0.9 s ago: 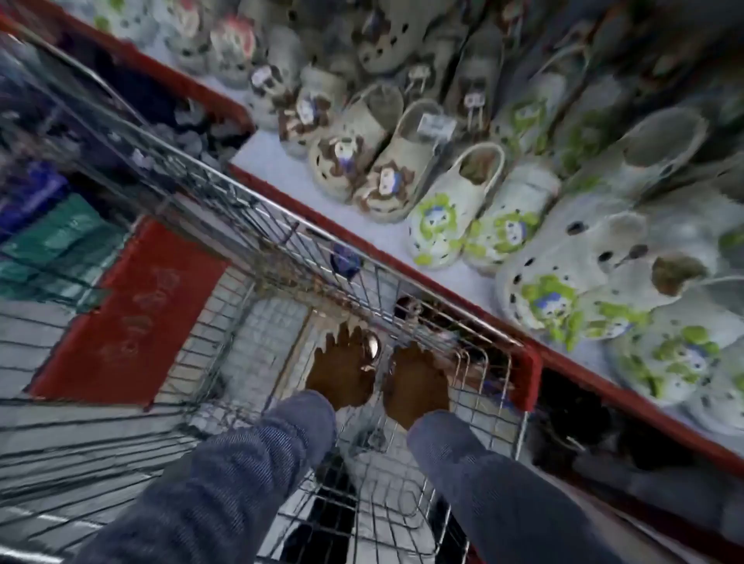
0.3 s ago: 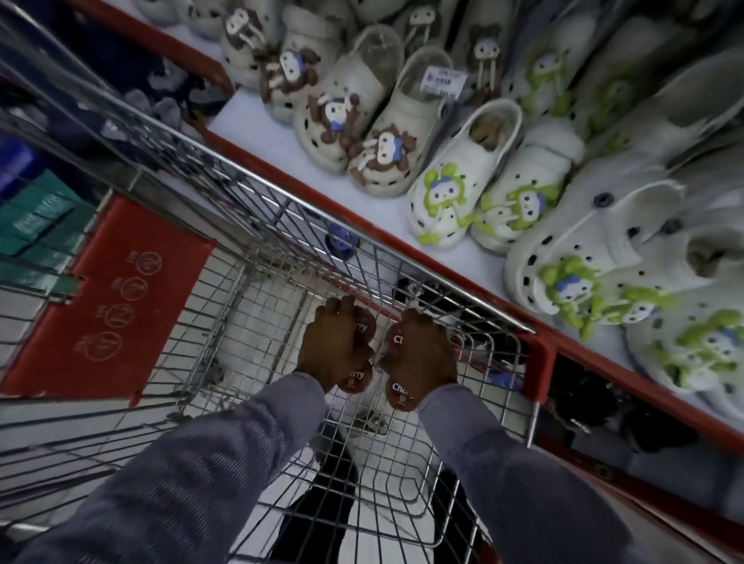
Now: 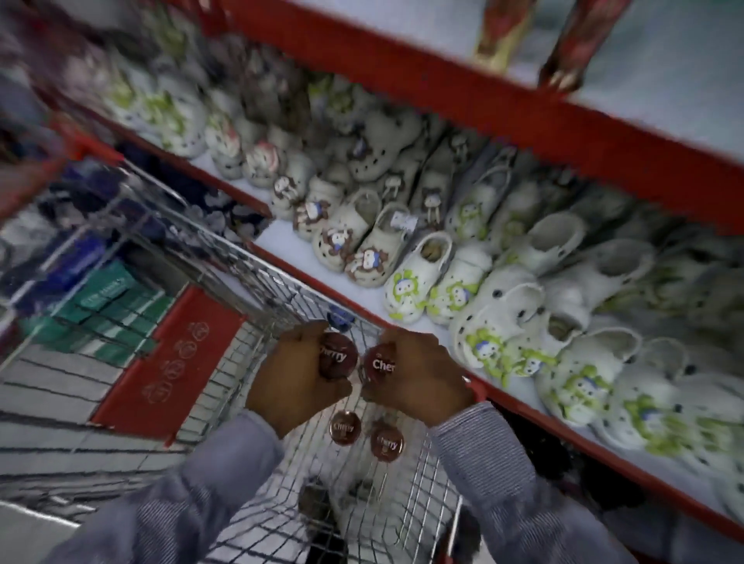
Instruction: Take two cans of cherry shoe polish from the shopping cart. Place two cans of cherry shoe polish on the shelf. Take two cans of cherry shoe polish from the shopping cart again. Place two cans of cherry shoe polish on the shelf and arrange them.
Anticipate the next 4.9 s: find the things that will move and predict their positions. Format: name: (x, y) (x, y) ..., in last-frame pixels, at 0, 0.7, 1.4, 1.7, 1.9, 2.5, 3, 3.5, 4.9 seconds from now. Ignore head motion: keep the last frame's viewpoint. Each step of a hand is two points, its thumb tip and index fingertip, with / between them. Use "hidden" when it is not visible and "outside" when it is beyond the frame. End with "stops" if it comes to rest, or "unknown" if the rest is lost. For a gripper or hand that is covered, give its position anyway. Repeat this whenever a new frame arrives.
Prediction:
round dark red Cherry shoe polish tin: (335, 356) hidden outside hidden hidden hidden hidden hidden hidden
round dark red Cherry shoe polish tin: (382, 365) hidden outside hidden hidden hidden hidden hidden hidden
round dark red Cherry shoe polish tin: (344, 427) (344, 427) (344, 427) (344, 427) (344, 427) (344, 427) (349, 423) (343, 377) outside
round dark red Cherry shoe polish tin: (386, 442) hidden hidden hidden hidden hidden hidden (403, 384) outside
left hand: (345, 388)/(337, 344) (732, 111)/outside (683, 87)/(684, 6) (728, 79)/outside (623, 257)/(664, 165) (360, 421)/(351, 372) (347, 432)/(352, 408) (352, 408)/(341, 353) outside/(713, 25)
right hand: (363, 392)/(378, 351) outside outside outside (725, 211)/outside (373, 444)/(379, 383) (384, 448)/(380, 422) (386, 413)/(399, 362) outside

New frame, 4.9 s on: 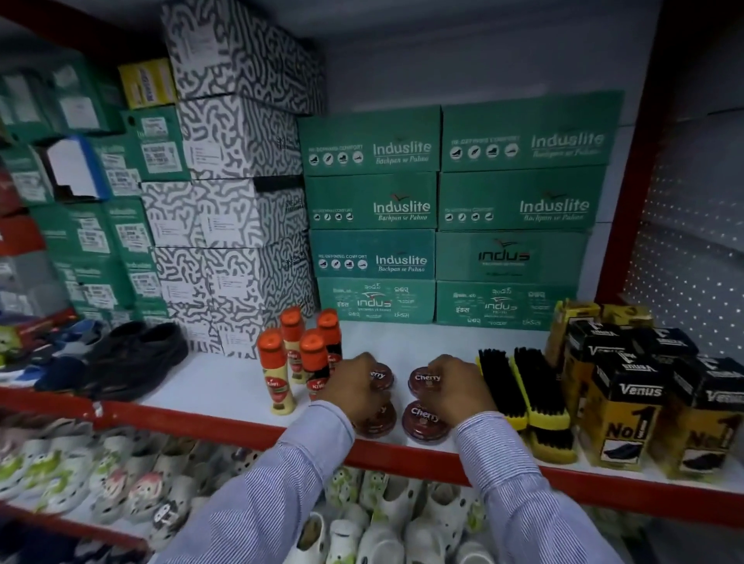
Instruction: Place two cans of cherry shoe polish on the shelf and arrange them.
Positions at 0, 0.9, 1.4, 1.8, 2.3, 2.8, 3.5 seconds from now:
round dark red Cherry shoe polish tin: (425, 421) (425, 421) (425, 421) (406, 414) (408, 414) (409, 415) hidden
left hand: (386, 391)/(373, 376) (398, 375)/(382, 368) (389, 378)/(373, 376) (392, 419)/(374, 409) (386, 420)/(377, 396) (385, 422)/(374, 395) (466, 423)/(477, 366)
right hand: (417, 397)/(428, 374) (414, 381)/(411, 379) (425, 384)/(416, 381) (416, 429)/(414, 429) (413, 427)/(406, 413) (414, 428)/(405, 412) (517, 390)/(512, 352)

